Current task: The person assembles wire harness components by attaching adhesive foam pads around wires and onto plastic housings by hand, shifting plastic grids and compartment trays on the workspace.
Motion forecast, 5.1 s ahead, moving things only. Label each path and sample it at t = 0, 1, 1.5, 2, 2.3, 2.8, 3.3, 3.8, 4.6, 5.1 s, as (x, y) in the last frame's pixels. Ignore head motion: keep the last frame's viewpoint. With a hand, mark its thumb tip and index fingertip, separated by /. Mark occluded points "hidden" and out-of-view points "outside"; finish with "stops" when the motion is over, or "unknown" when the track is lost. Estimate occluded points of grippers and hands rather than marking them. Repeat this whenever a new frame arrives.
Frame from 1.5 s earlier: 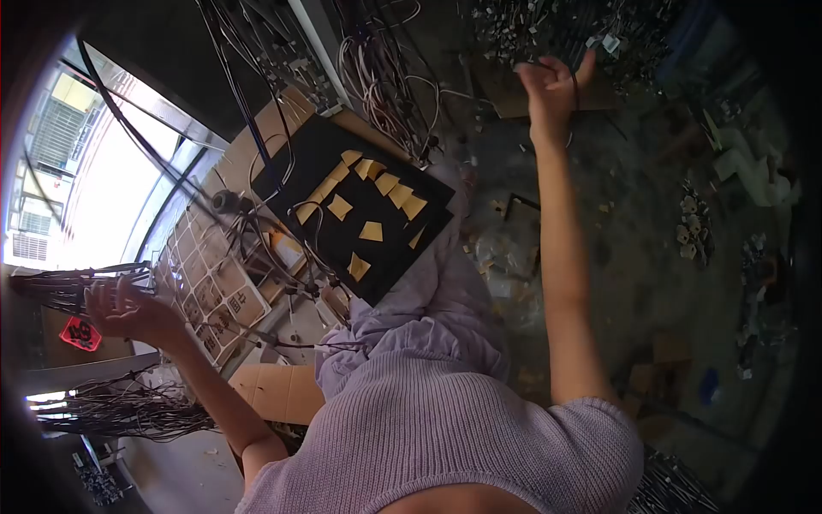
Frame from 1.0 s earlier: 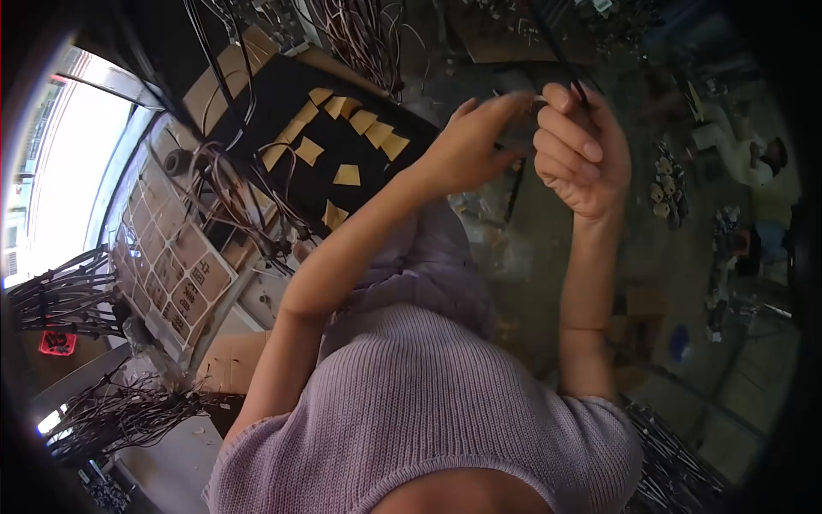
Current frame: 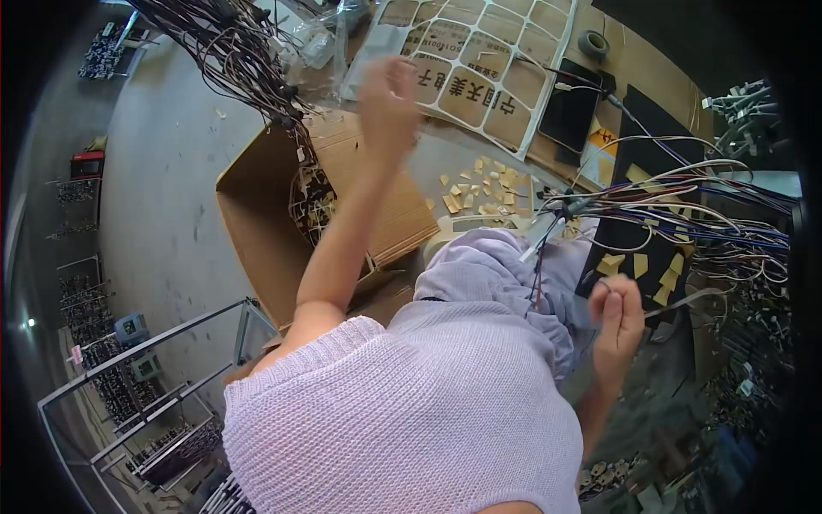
white plastic housing with yellow rim: (375, 49) (414, 116) (642, 256) (646, 267) (666, 288) (669, 291) (653, 294) (646, 322) (646, 302) (653, 344)
wire harness with black tip: (649, 312) (532, 155) (676, 287) (668, 299) (674, 309) (668, 312) (671, 323) (654, 334) (642, 309) (646, 341)
left hand: (414, 67)/(411, 67) (406, 113)/(426, 89) (646, 242)/(637, 228) (654, 257)/(642, 238) (660, 286)/(668, 267) (653, 318)/(668, 279) (622, 311)/(664, 298) (615, 330)/(639, 324) (624, 296)/(643, 292) (638, 331)/(651, 335)
right hand: (604, 295)/(596, 294) (543, 185)/(544, 149) (675, 300)/(690, 292) (664, 317)/(681, 306) (672, 314)/(689, 310) (666, 321)/(677, 318) (668, 328)/(673, 311) (670, 307)/(654, 308) (643, 310)/(657, 304) (644, 356)/(664, 341)

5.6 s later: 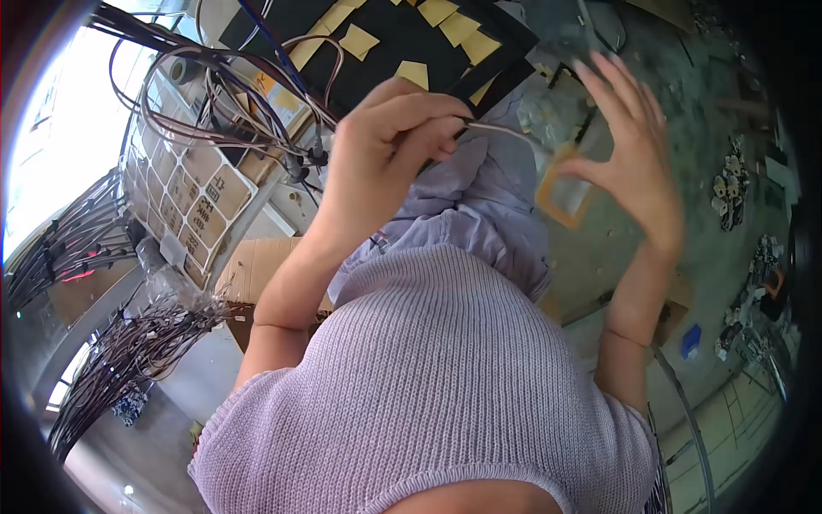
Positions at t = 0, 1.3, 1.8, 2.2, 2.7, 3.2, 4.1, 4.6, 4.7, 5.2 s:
white plastic housing with yellow rim: (569, 186) hidden hidden hidden hidden hidden (528, 89) (508, 102) (513, 99) (549, 81)
wire harness with black tip: (495, 128) (472, 143) (470, 147) (478, 125) (493, 126) (468, 106) (417, 26) (426, 43) (431, 59) (448, 92)
small black foam pad: hidden hidden hidden hidden hidden hidden outside (435, 0) (461, 52) (465, 94)
left hand: (452, 128)/(463, 116) (375, 69)/(528, 115) (384, 81)/(527, 117) (436, 114)/(507, 108) (448, 134)/(509, 118) (455, 116)/(456, 100) (388, 23)/(385, 14) (402, 46)/(396, 38) (411, 61)/(408, 57) (439, 96)/(432, 92)
right hand: (573, 145)/(583, 75) (488, 137)/(498, 136) (483, 140)/(495, 143) (512, 113)/(506, 110) (541, 116)/(545, 110) (475, 113)/(480, 110) outside outside (463, 50)/(470, 35) (466, 87)/(482, 70)

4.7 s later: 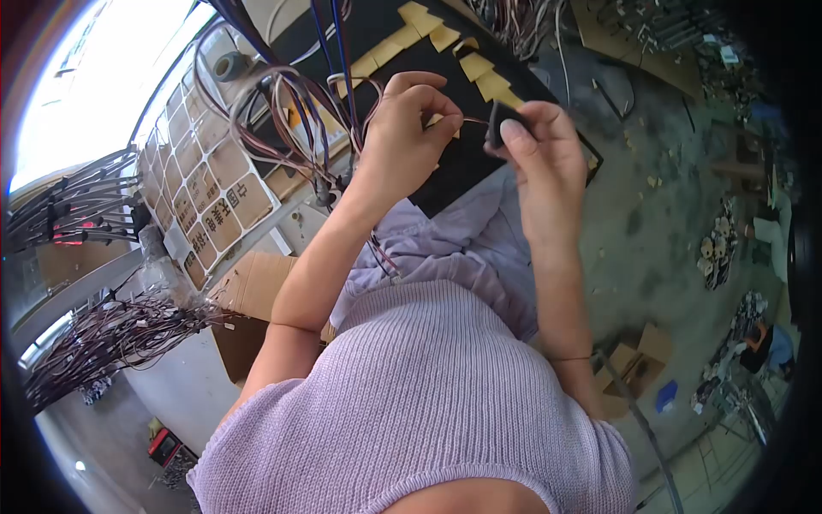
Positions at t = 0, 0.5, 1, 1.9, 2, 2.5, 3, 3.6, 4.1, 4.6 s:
white plastic housing with yellow rim: (535, 167) (569, 159) (567, 162) (563, 167) (554, 174) (495, 223) (440, 277) (462, 313) (469, 320) (461, 317)
wire harness with black tip: (474, 121) (486, 155) (484, 157) (457, 162) (458, 161) (422, 319) (501, 204) (477, 293) (492, 310) (488, 306)
small black foam pad: (506, 125) (499, 160) (492, 167) (478, 166) (479, 165) (403, 318) (440, 310) (468, 303) (479, 313) (470, 307)
left hand: (457, 120)/(454, 115) (479, 158)/(472, 152) (476, 166)/(472, 158) (461, 175)/(468, 154) (461, 173)/(466, 156) (510, 234)/(517, 201) (454, 287)/(486, 229) (468, 329)/(490, 285) (476, 329)/(491, 288) (465, 330)/(476, 285)
right hand: (510, 125)/(515, 110) (503, 154)/(516, 140) (501, 153)/(521, 143) (477, 177)/(490, 158) (478, 170)/(490, 155) (438, 289)/(416, 243) (567, 186)/(564, 170) (493, 292)/(498, 285) (514, 305)/(516, 304) (510, 308)/(515, 305)

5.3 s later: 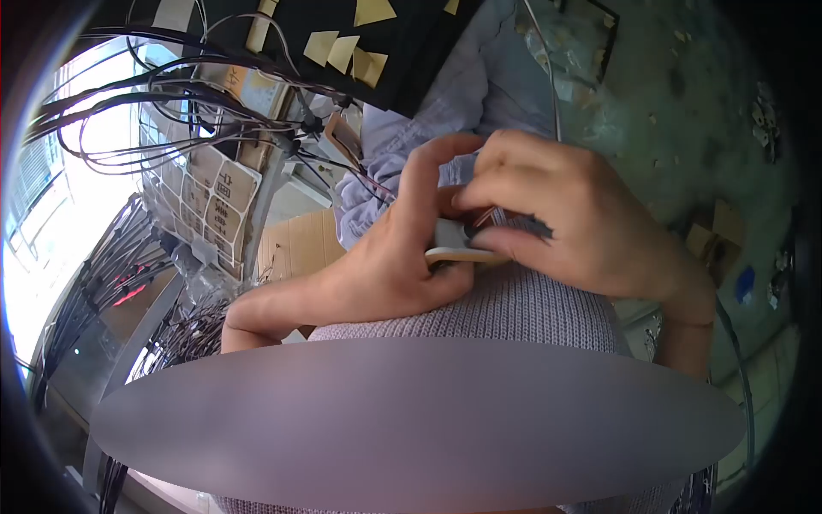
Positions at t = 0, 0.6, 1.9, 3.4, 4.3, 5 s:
white plastic housing with yellow rim: (460, 244) (463, 249) (438, 27) (448, 5) (465, 1) (506, 12)
wire harness with black tip: (485, 218) (486, 223) outside (469, 35) (488, 31) outside
small black foam pad: (471, 234) (473, 234) outside hidden hidden outside
left hand: (462, 255)/(466, 138) (466, 265)/(468, 149) (427, 40)/outside outside outside (557, 22)/outside
right hand: (494, 222)/(485, 209) (490, 243)/(491, 238) (399, 38)/outside (460, 100)/(450, 43) (497, 111)/(483, 56) (531, 73)/(565, 41)

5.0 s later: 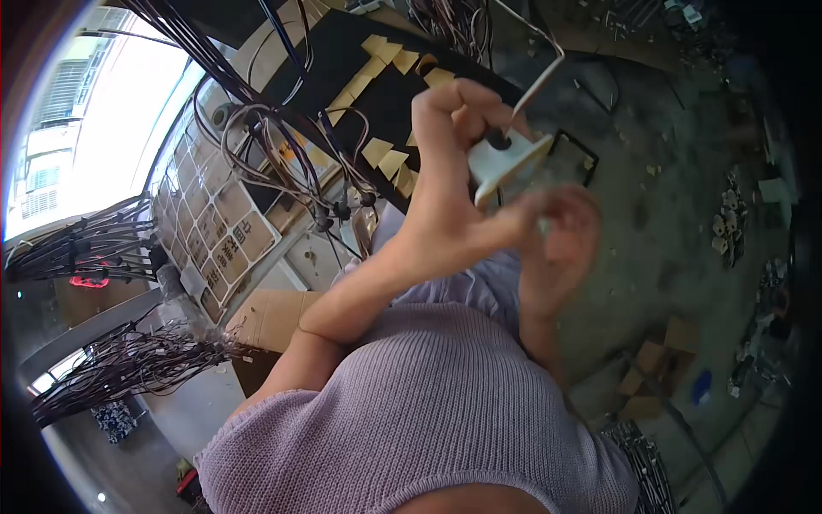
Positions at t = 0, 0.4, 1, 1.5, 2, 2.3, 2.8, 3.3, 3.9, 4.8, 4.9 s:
white plastic housing with yellow rim: (509, 163) (534, 214) (485, 138) (423, 255) (407, 245) (397, 238) stops
wire harness with black tip: (529, 95) (558, 145) (483, 156) (533, 197) (515, 193) (312, 321) (349, 219) (349, 219) hidden hidden hidden
wire harness with black tip: hidden hidden hidden hidden hidden hidden (568, 80) (568, 197) (243, 299) (220, 257) (221, 259)
small black foam pad: (498, 137) (521, 195) hidden hidden hidden hidden hidden hidden hidden hidden hidden
left hand: (537, 192)/(487, 99) (574, 287)/(506, 145) (463, 100)/(477, 90) (429, 313)/(450, 264) (502, 454)/(608, 356) (178, 492)/(189, 496) (143, 299)/(106, 317) (369, 312)/(366, 292) (174, 284)/(169, 291) (189, 266)/(183, 287) (190, 263)/(184, 284)
right hand: (518, 213)/(540, 195) (504, 226)/(533, 213) (493, 216)/(504, 206) (717, 156)/(690, 112) (466, 457)/(459, 449) (684, 95)/(641, 56) (601, 58)/(585, 57) (762, 145)/(757, 130) (256, 302)/(252, 297) (234, 262)/(229, 256) (236, 260)/(231, 255)

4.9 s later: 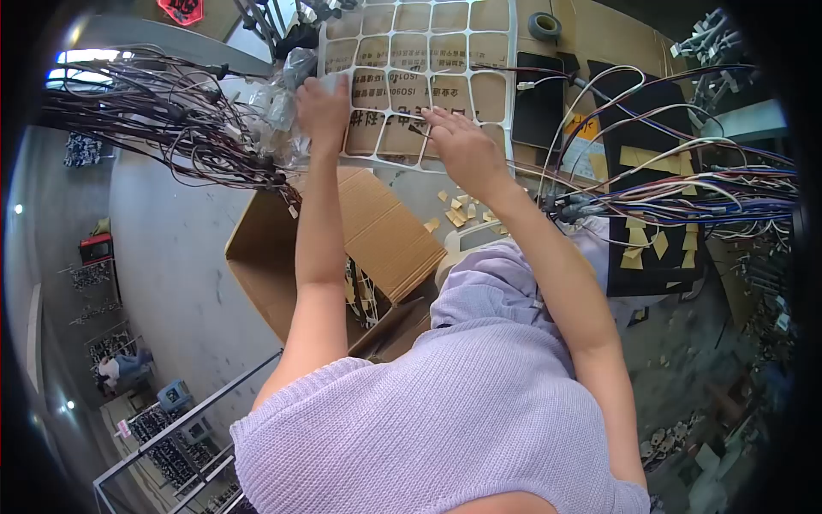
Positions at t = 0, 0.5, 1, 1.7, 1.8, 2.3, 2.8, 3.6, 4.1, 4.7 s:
white plastic housing with yellow rim: (329, 86) (226, 103) (522, 167) (666, 301) (666, 300) (665, 302) (677, 331) (676, 344) (675, 352) hidden
wire harness with black tip: (419, 118) (418, 120) (599, 173) (691, 322) (691, 320) (687, 318) (690, 335) (686, 327) (683, 326) (677, 336)
white plastic grid: (417, 80) (403, 80) (454, 94) stops
left hand: (348, 77)/(313, 87) (201, 98)/(235, 78) (553, 211)/(505, 117) (659, 326)/(677, 296) (659, 323)/(678, 294) (650, 325)/(668, 308) (666, 340)/(684, 332) (685, 321)/(690, 312) (683, 319)/(684, 313) (695, 270)/(687, 337)
right hand: (437, 138)/(431, 125) (437, 136)/(431, 120) (601, 206)/(607, 164) (688, 331)/(700, 325) (687, 329)/(700, 323) (683, 332)/(697, 313) (677, 351)/(697, 326) (687, 335)/(684, 340) (684, 335)/(684, 333) (683, 346)/(686, 347)

